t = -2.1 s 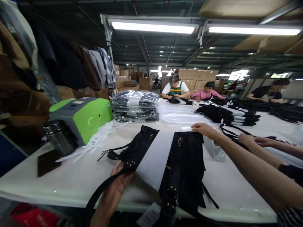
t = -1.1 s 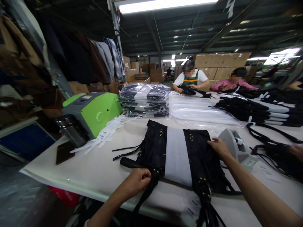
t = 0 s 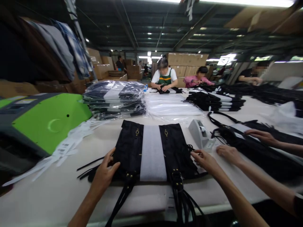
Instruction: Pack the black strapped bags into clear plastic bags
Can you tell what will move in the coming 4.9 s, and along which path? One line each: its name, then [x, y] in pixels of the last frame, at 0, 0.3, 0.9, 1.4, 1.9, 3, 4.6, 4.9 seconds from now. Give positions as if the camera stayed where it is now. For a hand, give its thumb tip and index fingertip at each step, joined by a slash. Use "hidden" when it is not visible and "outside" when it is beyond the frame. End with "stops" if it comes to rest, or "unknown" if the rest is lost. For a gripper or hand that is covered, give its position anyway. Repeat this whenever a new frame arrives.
black strapped bag with white band: [153, 153] [155, 152] [154, 154] [153, 155] [152, 153] [153, 144] [152, 154] [152, 154]
left hand: [120, 161]/[116, 148] [116, 157]/[115, 151] [114, 159]/[116, 155] [137, 145]/[134, 135] [138, 138]/[135, 130] [129, 120]/[128, 126] [131, 128]/[129, 125] [128, 132]/[125, 127]
right hand: [193, 152]/[195, 152] [188, 162]/[191, 159] [192, 161]/[194, 162] [178, 137]/[182, 124] [177, 130]/[180, 126] [176, 122]/[177, 128] [170, 136]/[168, 132] [169, 132]/[170, 128]

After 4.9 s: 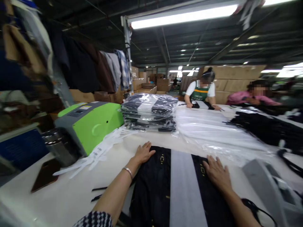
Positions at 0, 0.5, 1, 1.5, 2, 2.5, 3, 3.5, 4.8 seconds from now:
left hand: [154, 151]/[152, 144] [162, 151]/[162, 147] [155, 173]/[156, 160] [153, 182]/[154, 168] outside/[208, 223] outside outside outside/[222, 220] [213, 209]/[218, 204]

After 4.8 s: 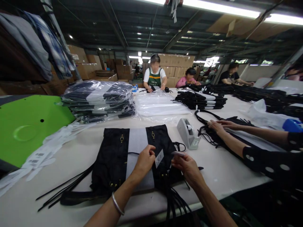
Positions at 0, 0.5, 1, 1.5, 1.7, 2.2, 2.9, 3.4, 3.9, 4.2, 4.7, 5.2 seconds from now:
left hand: [153, 154]/[156, 150] [156, 154]/[159, 144] [155, 145]/[155, 138] [145, 137]/[147, 139] [140, 136]/[134, 126] [132, 149]/[133, 149] [136, 154]/[140, 153] [120, 147]/[126, 142] [155, 163]/[159, 153] [157, 165]/[161, 155] [156, 165]/[159, 156] [157, 165]/[159, 153]
right hand: [175, 156]/[176, 154] [175, 151]/[173, 152] [166, 152]/[164, 150] [171, 149]/[170, 148] [167, 148]/[167, 151] [148, 154]/[148, 151] [146, 150]/[147, 152] [159, 140]/[157, 140] [168, 151]/[167, 143] [167, 150]/[164, 143] [159, 148]/[157, 144] [155, 146]/[155, 149]

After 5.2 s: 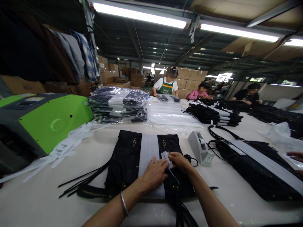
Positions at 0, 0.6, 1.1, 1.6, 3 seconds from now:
left hand: [168, 175]/[170, 163] [167, 175]/[167, 165] [161, 167]/[163, 166] [162, 168]/[164, 166] [132, 132]/[127, 137]
right hand: [167, 155]/[166, 158] [169, 158]/[169, 157] [165, 161]/[166, 158] [170, 163]/[171, 162] [164, 132]/[167, 130]

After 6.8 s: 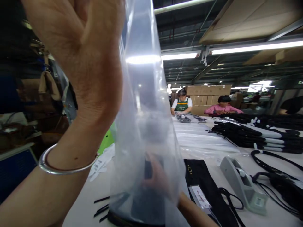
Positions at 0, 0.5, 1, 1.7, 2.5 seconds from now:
clear plastic bag: [147, 120] [167, 141] [184, 200] [178, 199] [179, 207]
right hand: [141, 183]/[148, 152] [206, 165]/[202, 168] [211, 161]/[213, 169] [206, 214]/[198, 199] outside

